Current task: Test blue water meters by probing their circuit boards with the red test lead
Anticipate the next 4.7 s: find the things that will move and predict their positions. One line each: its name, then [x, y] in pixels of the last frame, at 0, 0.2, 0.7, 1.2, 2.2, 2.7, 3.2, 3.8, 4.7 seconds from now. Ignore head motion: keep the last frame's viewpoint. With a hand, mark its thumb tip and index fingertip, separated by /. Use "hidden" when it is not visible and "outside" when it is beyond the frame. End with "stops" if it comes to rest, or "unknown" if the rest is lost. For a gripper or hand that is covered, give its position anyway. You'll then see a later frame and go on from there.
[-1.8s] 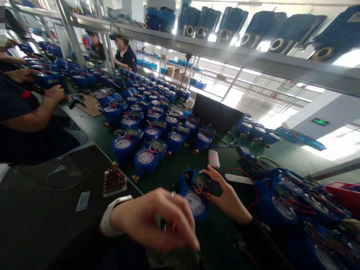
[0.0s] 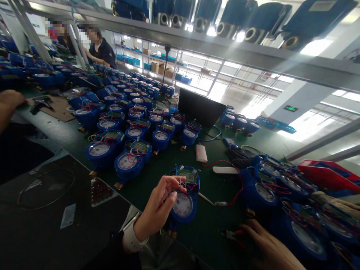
red-handled wire cutters: [236, 236] [236, 223] [203, 200] [203, 207] [218, 231] stops
red test lead: [238, 172] [238, 172] [238, 172] [238, 172] [247, 170] [247, 173] [237, 162] [234, 160] [233, 159]
left hand: [175, 192]/[181, 188] [175, 198]/[182, 187] [175, 197]/[184, 184] [174, 198]/[185, 186] [190, 194]/[185, 171] [190, 195]/[190, 172] [192, 196]/[191, 173] stops
right hand: [262, 256]/[239, 225] [248, 241]/[235, 218] [210, 208]/[208, 198] [214, 215]/[212, 209] [230, 188]/[229, 193] [217, 190]/[214, 184] [210, 192]/[204, 188] [207, 191]/[203, 188] [207, 192]/[202, 188]

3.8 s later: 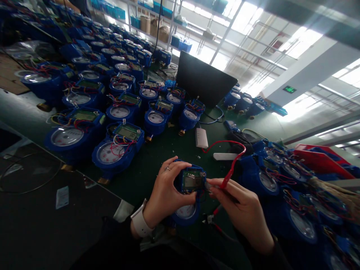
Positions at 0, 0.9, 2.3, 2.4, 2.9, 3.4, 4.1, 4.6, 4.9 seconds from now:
red test lead: [244, 149] [243, 148] [243, 148] [243, 148] [241, 146] [239, 145] [238, 143] [252, 156] [246, 150]

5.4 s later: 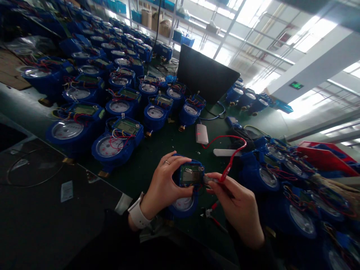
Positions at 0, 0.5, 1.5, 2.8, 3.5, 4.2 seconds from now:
red test lead: [245, 143] [248, 147] [250, 150] [249, 147] stops

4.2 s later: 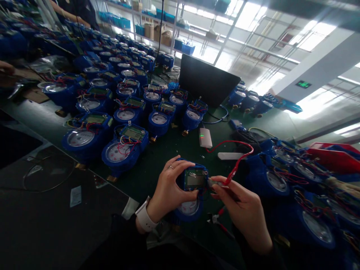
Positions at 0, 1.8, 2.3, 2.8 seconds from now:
blue water meter with exposed circuit board: [192, 194] [190, 179] [189, 179] [186, 180]
left hand: [197, 188]/[195, 167] [195, 190]/[191, 166] [191, 187]/[191, 166] [183, 183]/[188, 164]

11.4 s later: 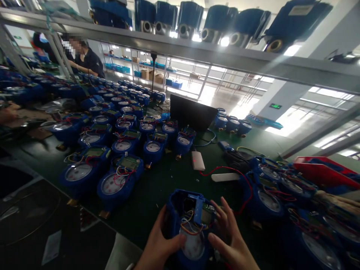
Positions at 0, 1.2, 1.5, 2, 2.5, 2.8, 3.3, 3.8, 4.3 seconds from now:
red-handled wire cutters: hidden [229, 258] [229, 258] [229, 258] [232, 246] [217, 254] [206, 249] [212, 264] [232, 256]
left hand: [183, 232]/[171, 203] [174, 225]/[176, 234] [170, 227]/[172, 234] [173, 229]/[176, 236] [176, 229]/[179, 235] [172, 230]/[180, 230] [167, 222]/[171, 213] [167, 226]/[169, 216] [168, 210]/[168, 200]
right hand: [209, 230]/[213, 199] [202, 215]/[199, 188] [200, 217]/[195, 189] outside/[216, 224] outside/[228, 236] outside/[212, 251] outside/[209, 255] outside [239, 242]/[232, 220]

